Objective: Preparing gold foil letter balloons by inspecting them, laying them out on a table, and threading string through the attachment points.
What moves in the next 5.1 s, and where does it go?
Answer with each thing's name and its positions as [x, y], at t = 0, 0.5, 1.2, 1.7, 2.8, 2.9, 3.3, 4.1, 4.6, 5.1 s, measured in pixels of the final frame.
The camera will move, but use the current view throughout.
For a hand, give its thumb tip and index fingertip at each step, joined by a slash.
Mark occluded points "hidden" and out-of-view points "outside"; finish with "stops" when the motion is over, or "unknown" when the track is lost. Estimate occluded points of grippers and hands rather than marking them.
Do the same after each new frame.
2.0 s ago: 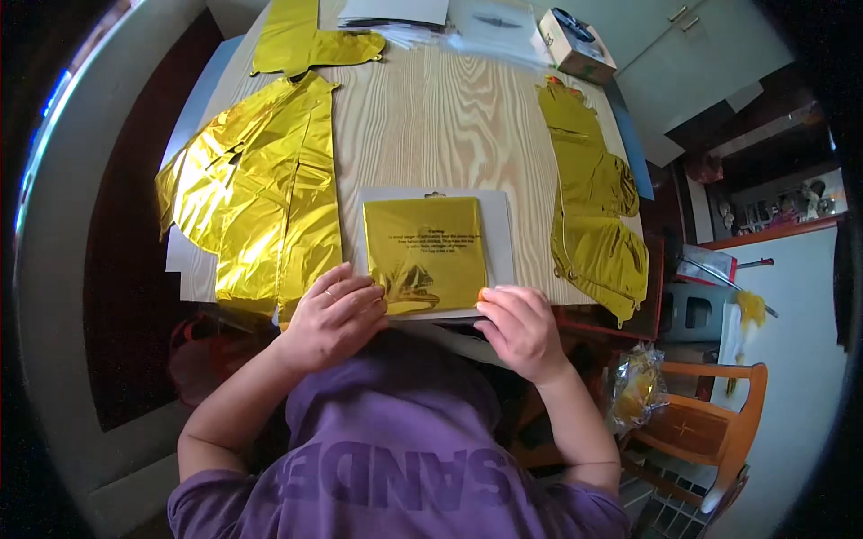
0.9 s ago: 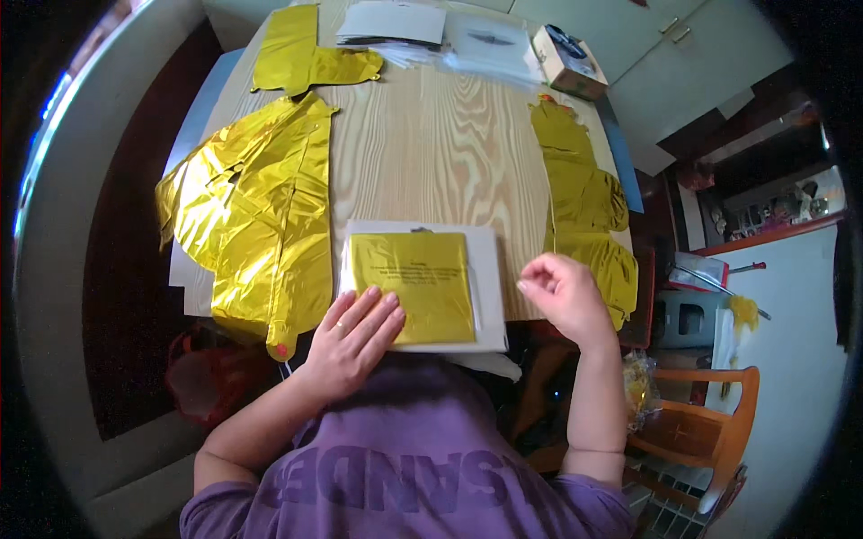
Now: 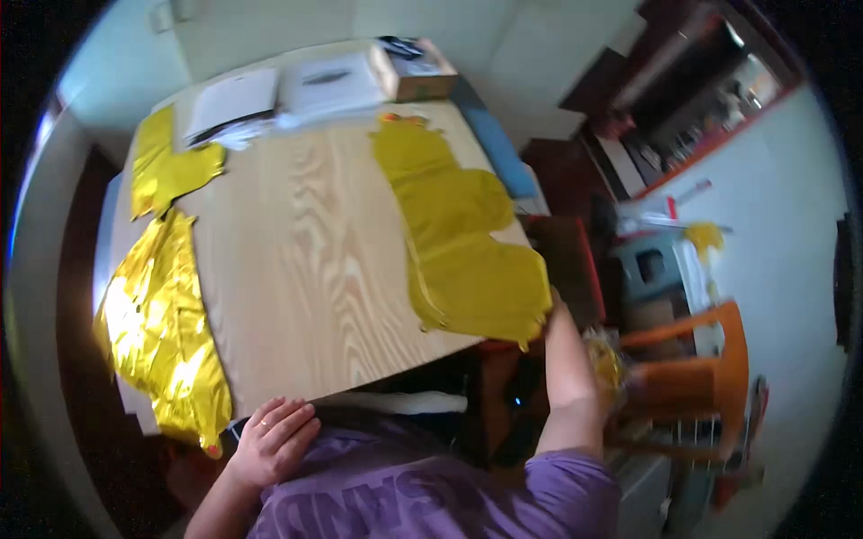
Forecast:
gold foil number 4 balloon: [162, 323] [162, 323] [159, 340] [193, 318] [290, 275] stops
left hand: [306, 438]/[315, 425] [225, 443]/[206, 419] [172, 433]/[169, 420] [285, 391]/[280, 365] [228, 449]/[235, 425] [259, 514]/[270, 503] [263, 445]/[252, 427] [261, 441]/[255, 434] [263, 435]/[255, 424] [281, 483]/[284, 474]
right hand: [528, 279]/[526, 277] [537, 280]/[538, 279] [331, 358]/[319, 347] [283, 332]/[287, 338] [400, 429]/[398, 429] [387, 447]/[389, 442] [322, 417]/[322, 409] [315, 406]/[317, 401] [313, 407]/[317, 401] [276, 467]/[281, 462]

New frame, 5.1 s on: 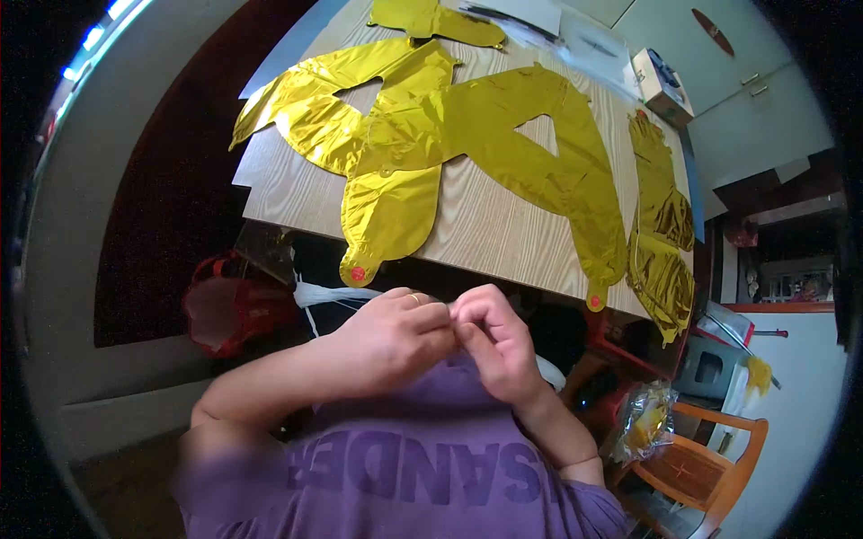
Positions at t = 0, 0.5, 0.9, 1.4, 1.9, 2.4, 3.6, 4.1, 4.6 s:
white ribbon: [452, 310] [471, 354] [488, 345] [508, 348] [492, 325] [500, 306] [482, 280] [508, 311] [519, 331]
left hand: [437, 349]/[456, 340] [440, 369]/[440, 380] [467, 396]/[480, 392] [466, 362]/[483, 366] [462, 331]/[491, 332] [464, 298]/[487, 302] [465, 288]/[488, 290] [489, 317]/[505, 322] [498, 346]/[514, 343]
right hand: [458, 327]/[461, 325] [494, 344]/[497, 344] [508, 321]/[504, 318] [530, 337]/[541, 334] [496, 361]/[502, 352] [503, 373]/[510, 365] [506, 314]/[511, 310] [522, 314]/[524, 309] [527, 305]/[527, 301]

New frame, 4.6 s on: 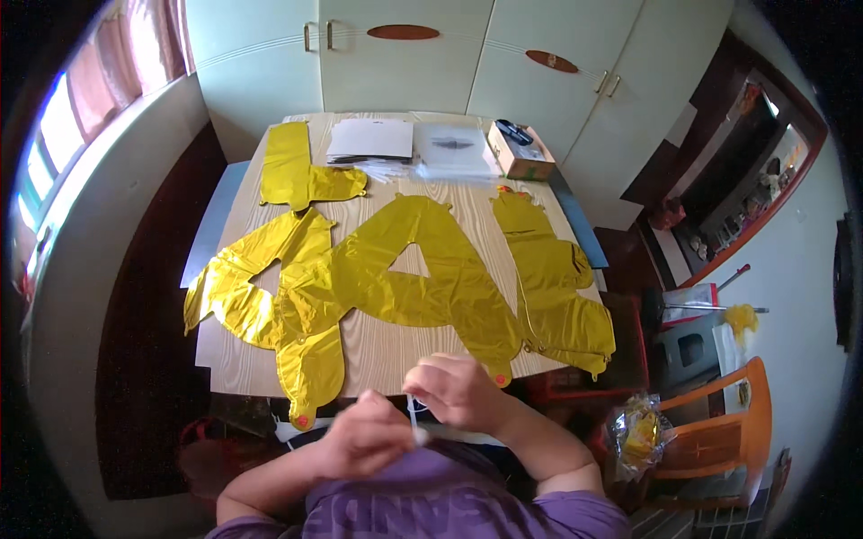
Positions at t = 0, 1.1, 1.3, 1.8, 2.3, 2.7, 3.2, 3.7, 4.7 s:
white ribbon: [418, 431] [389, 384] [390, 370] [394, 372] [404, 386] [418, 391] [475, 208] [464, 193] [464, 193]
left hand: [408, 446]/[414, 441] [388, 385]/[398, 384] [388, 379]/[393, 378] [390, 385]/[396, 371] [404, 395]/[403, 390] [410, 384]/[417, 390] [377, 342]/[381, 330] [361, 365]/[370, 355] [340, 428]/[338, 424]
right hand: [418, 412]/[412, 410] [399, 385]/[404, 384] [399, 383]/[403, 377] [397, 381]/[400, 376] [428, 367]/[430, 354] [431, 393]/[429, 382] [474, 203]/[475, 203] [495, 206]/[492, 198] [373, 429]/[372, 419]

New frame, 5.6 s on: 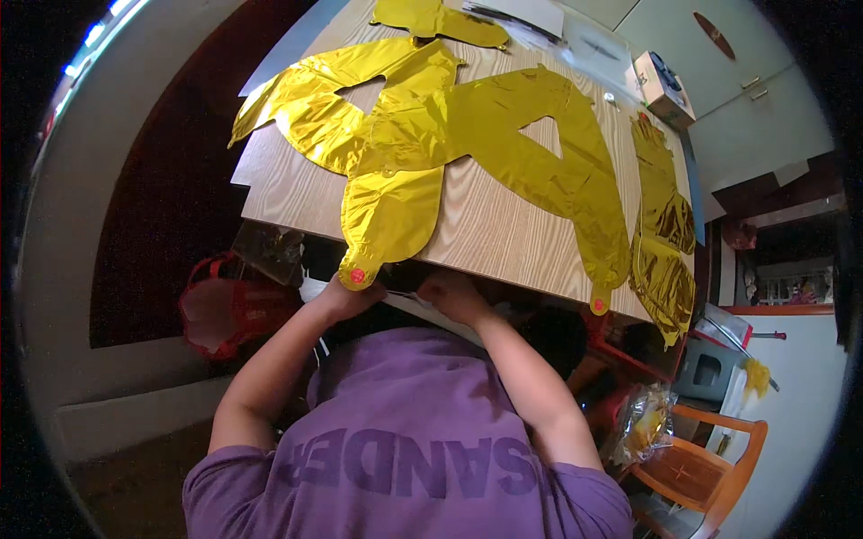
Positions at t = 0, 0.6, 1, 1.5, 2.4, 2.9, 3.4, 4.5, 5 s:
white ribbon: [402, 294] [418, 300] [430, 328] [450, 335] [476, 327] [490, 327] [498, 335] [496, 308] [506, 337]
left hand: [385, 295]/[383, 290] [408, 310]/[411, 305] [414, 336]/[421, 331] [435, 306]/[456, 297] [441, 332]/[467, 329] [464, 367]/[488, 357] [472, 367]/[493, 366] [486, 330]/[502, 319] [494, 355]/[509, 351]
right hand: [421, 295]/[423, 293] [425, 295]/[422, 291] [435, 322]/[415, 328] [458, 372]/[459, 369] [480, 305]/[478, 301] [492, 296]/[497, 297] [504, 302]/[496, 294] [503, 340]/[503, 337] [509, 326]/[508, 321]

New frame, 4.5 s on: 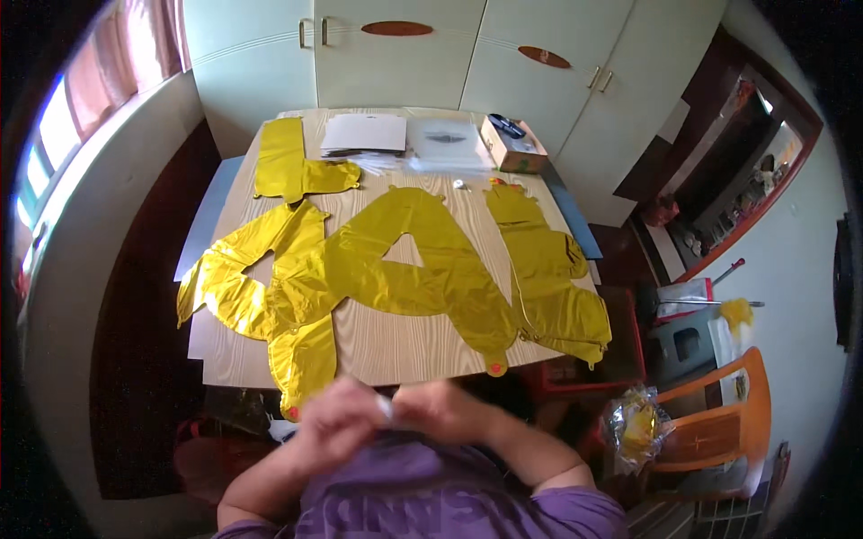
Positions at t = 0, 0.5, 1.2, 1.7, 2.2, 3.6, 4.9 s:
white ribbon: [384, 406] [399, 423] [411, 410] [392, 380] [374, 359] [413, 372] [432, 329]
left hand: [386, 423]/[390, 412] [391, 437]/[396, 432] [395, 421]/[398, 415] [387, 393]/[389, 395] [369, 370]/[378, 369] [406, 381]/[418, 383] [380, 339]/[430, 345]
right hand: [398, 426]/[400, 424] [403, 415]/[399, 411] [403, 402]/[405, 398] [408, 406]/[406, 408] [393, 425]/[395, 424] [417, 390]/[422, 371] [438, 347]/[433, 334]

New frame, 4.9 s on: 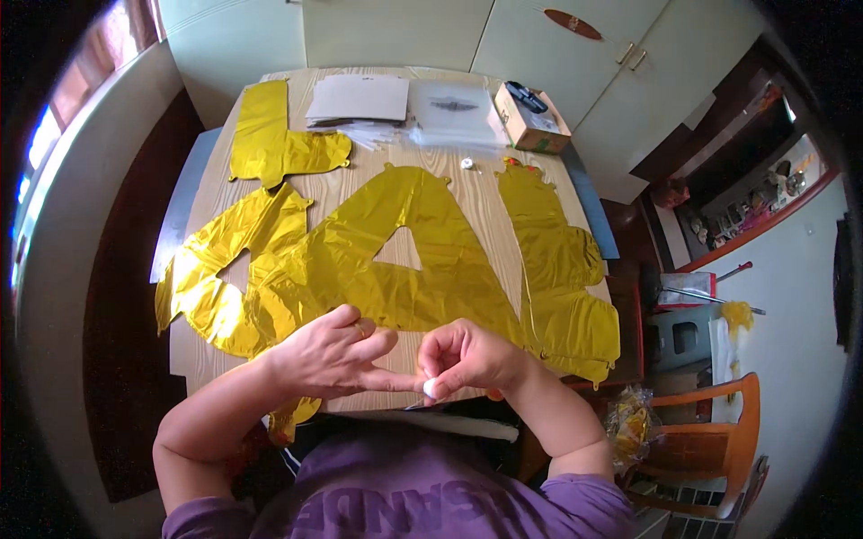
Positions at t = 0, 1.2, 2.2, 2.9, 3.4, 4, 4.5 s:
white ribbon: [430, 387] [472, 166] stops
white ribbon: hidden hidden [423, 403] [400, 451] [380, 468] [409, 465] [385, 493]
left hand: [371, 369]/[428, 384] [345, 390]/[353, 371] [328, 457]/[330, 451] [355, 472]/[359, 467] [247, 460]/[249, 452] [310, 519]/[312, 511] [341, 513]/[337, 497]
right hand: [436, 394]/[431, 375] [494, 164]/[496, 160] [525, 308]/[526, 300] [413, 439]/[401, 445] [674, 411]/[674, 415] [642, 437]/[651, 439] [401, 495]/[394, 492]

